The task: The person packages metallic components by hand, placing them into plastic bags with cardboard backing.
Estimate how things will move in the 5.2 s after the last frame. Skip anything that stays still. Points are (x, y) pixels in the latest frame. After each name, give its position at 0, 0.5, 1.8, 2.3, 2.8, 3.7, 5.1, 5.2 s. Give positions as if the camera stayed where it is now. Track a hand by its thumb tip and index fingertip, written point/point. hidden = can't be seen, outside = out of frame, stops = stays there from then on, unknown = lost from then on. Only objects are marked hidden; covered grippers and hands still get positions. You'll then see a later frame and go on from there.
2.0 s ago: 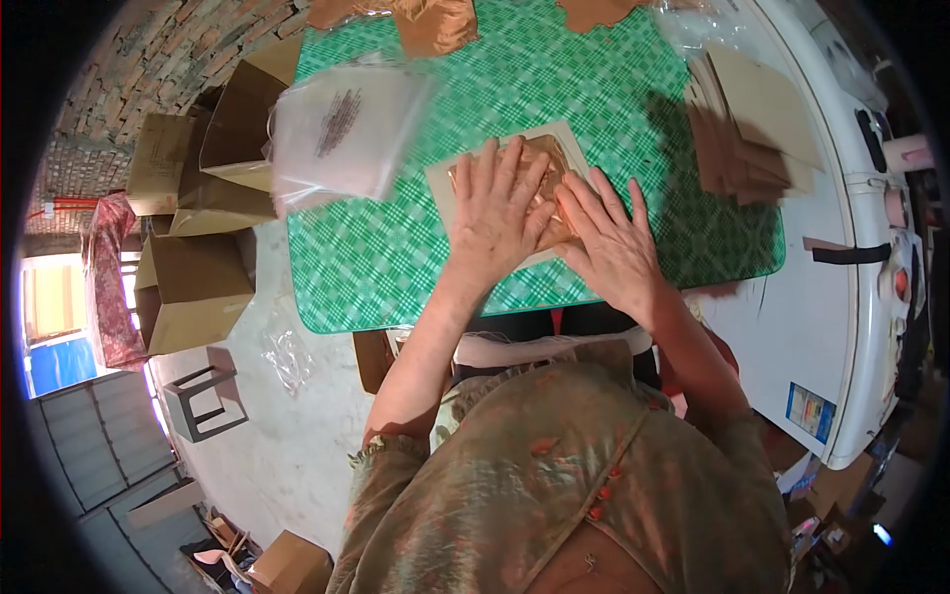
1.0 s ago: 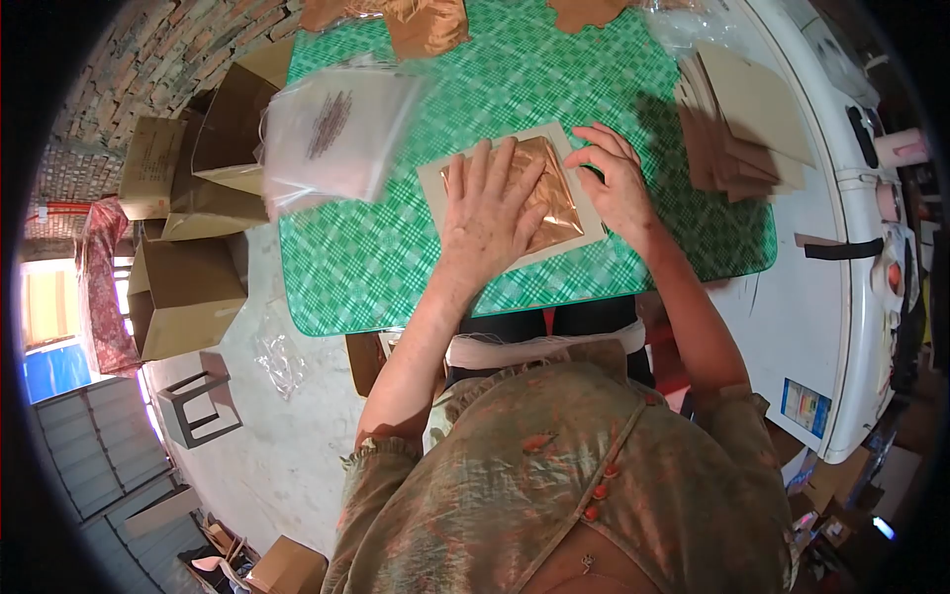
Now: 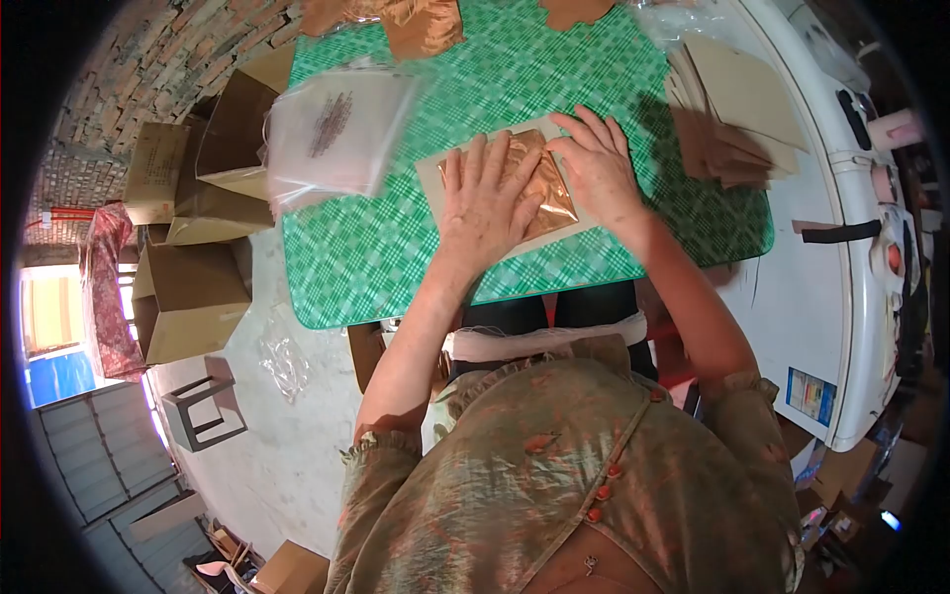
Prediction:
clear bag with copper foil and cardboard backing: (508, 189) (511, 191) (516, 194) (516, 195) (515, 196) (519, 212) (508, 230) (508, 229)
left hand: (539, 196)/(536, 150) (539, 195)/(538, 150) (541, 203)/(542, 161) (541, 204)/(543, 158) (542, 203)/(543, 157) (500, 221)/(496, 170) (470, 311)/(466, 292) (469, 311)/(470, 294)
right hand: (566, 161)/(552, 146) (619, 220)/(603, 204) (610, 260)/(606, 252) (607, 264)/(605, 256) (600, 284)/(600, 276) (615, 329)/(621, 288) (592, 298)/(575, 278) (590, 298)/(571, 280)

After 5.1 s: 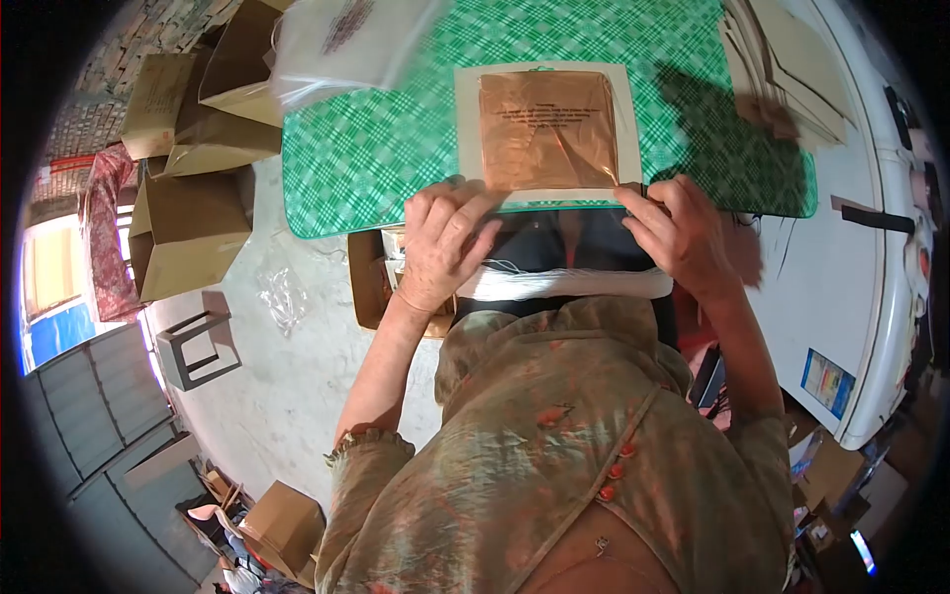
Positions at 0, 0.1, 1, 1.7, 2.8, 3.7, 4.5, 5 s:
clear bag with copper foil and cardboard backing: (546, 131) (546, 130) (539, 123) (536, 115) (524, 109) (524, 109) (502, 120) (504, 123)
left hand: (492, 222)/(491, 195) (490, 223)/(495, 199) (497, 219)/(501, 190) (489, 206)/(497, 187) (482, 187)/(478, 180) (474, 174)/(474, 138) (456, 212)/(452, 181) (473, 219)/(473, 225)
right hand: (634, 224)/(620, 195) (632, 224)/(615, 196) (618, 220)/(608, 184) (632, 191)/(632, 179) (621, 151)/(619, 141) (629, 140)/(628, 117) (626, 131)/(626, 119) (559, 46)/(557, 32)

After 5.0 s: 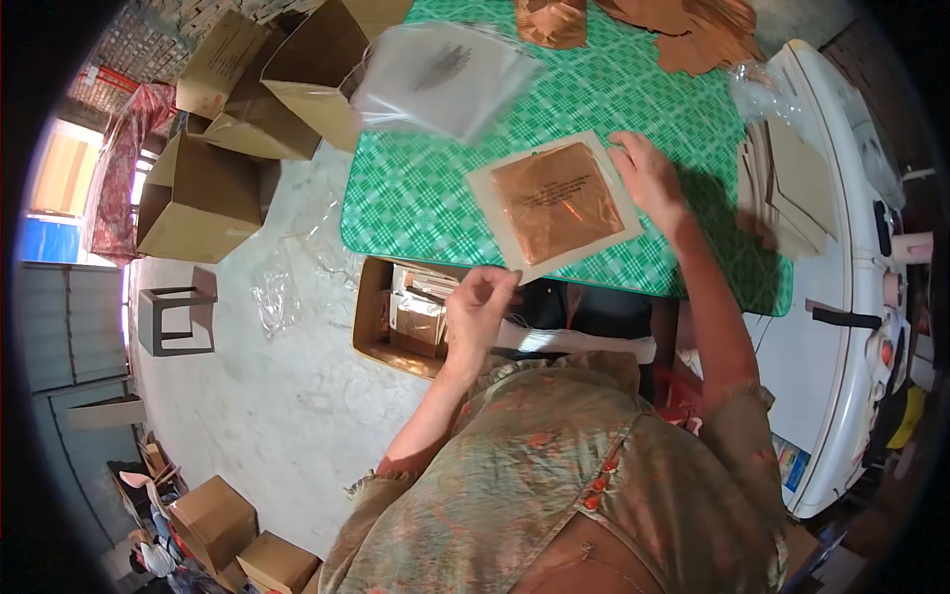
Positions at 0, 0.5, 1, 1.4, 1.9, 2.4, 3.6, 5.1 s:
clear bag with copper foil and cardboard backing: (555, 203) (550, 173) (533, 161) (529, 167) (496, 209) (480, 220) (504, 212) (435, 232)
left hand: (514, 276)/(510, 281) (483, 250)/(475, 247) (478, 218)/(463, 212) (464, 207)/(461, 203) (422, 229)/(440, 227) (404, 259)/(410, 267) (423, 254)/(424, 241) (367, 268)/(377, 255)
right hand: (612, 149)/(613, 137) (612, 85)/(612, 88) (618, 110)/(616, 102) (607, 123)/(605, 120) (560, 172)/(559, 172) (536, 144)/(537, 162) (558, 159)/(549, 161) (502, 220)/(506, 228)

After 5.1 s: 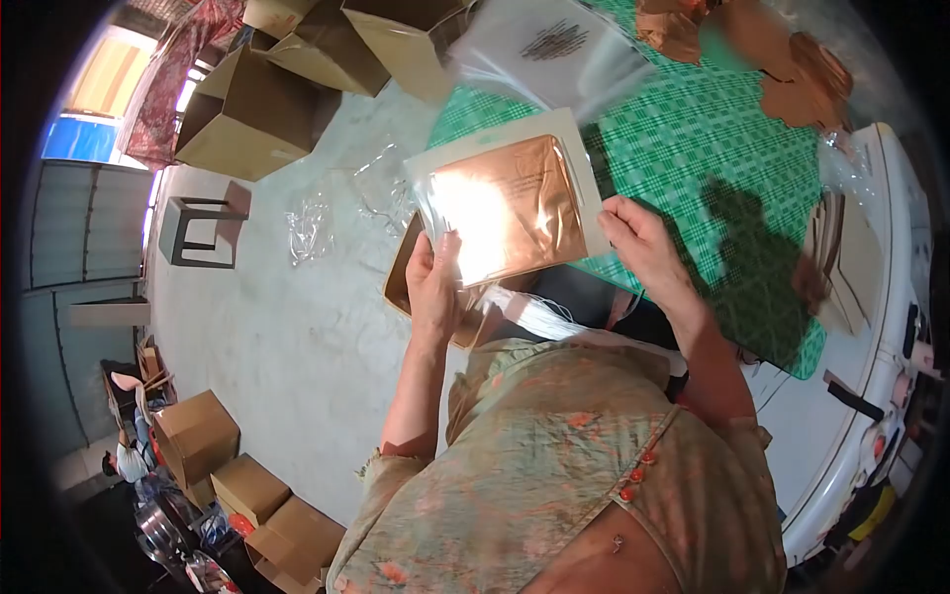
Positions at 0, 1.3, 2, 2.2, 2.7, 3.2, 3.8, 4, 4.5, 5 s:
clear bag with copper foil and cardboard backing: (505, 203) (525, 221) (520, 226) (509, 230) (397, 237) (449, 283) (449, 283) (449, 283) (449, 283) hidden
left hand: (441, 230)/(452, 218) (452, 232)/(461, 225) (445, 233)/(453, 226) (432, 240)/(439, 223) (331, 268)/(338, 264) (391, 315)/(384, 321) (353, 230)/(351, 223) (352, 175)/(352, 163) (494, 28)/(499, 10) (747, 44)/(745, 21)
right hand: (595, 219)/(595, 228) (593, 200)/(569, 187) (581, 216)/(567, 187) (565, 220)/(553, 191) (555, 197)/(542, 194) (798, 520)/(821, 506) unknown

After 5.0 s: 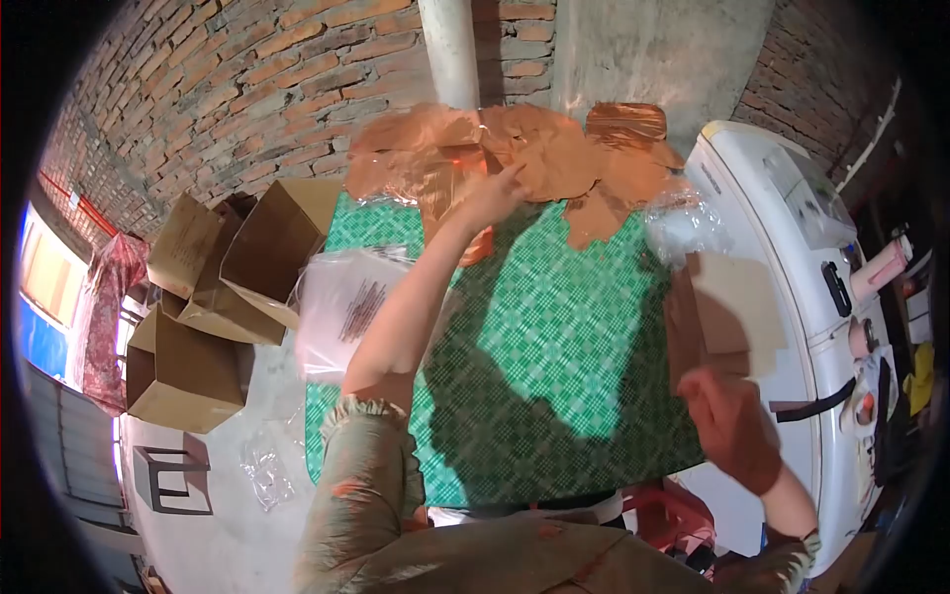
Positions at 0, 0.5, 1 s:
shaped copper foil sheet: (543, 153) (539, 152) (546, 174)
left hand: (527, 192)/(520, 163) (530, 121)/(527, 119) (496, 150)/(500, 120)
right hand: (686, 394)/(687, 386) (550, 229)/(534, 211) (539, 197)/(537, 183)

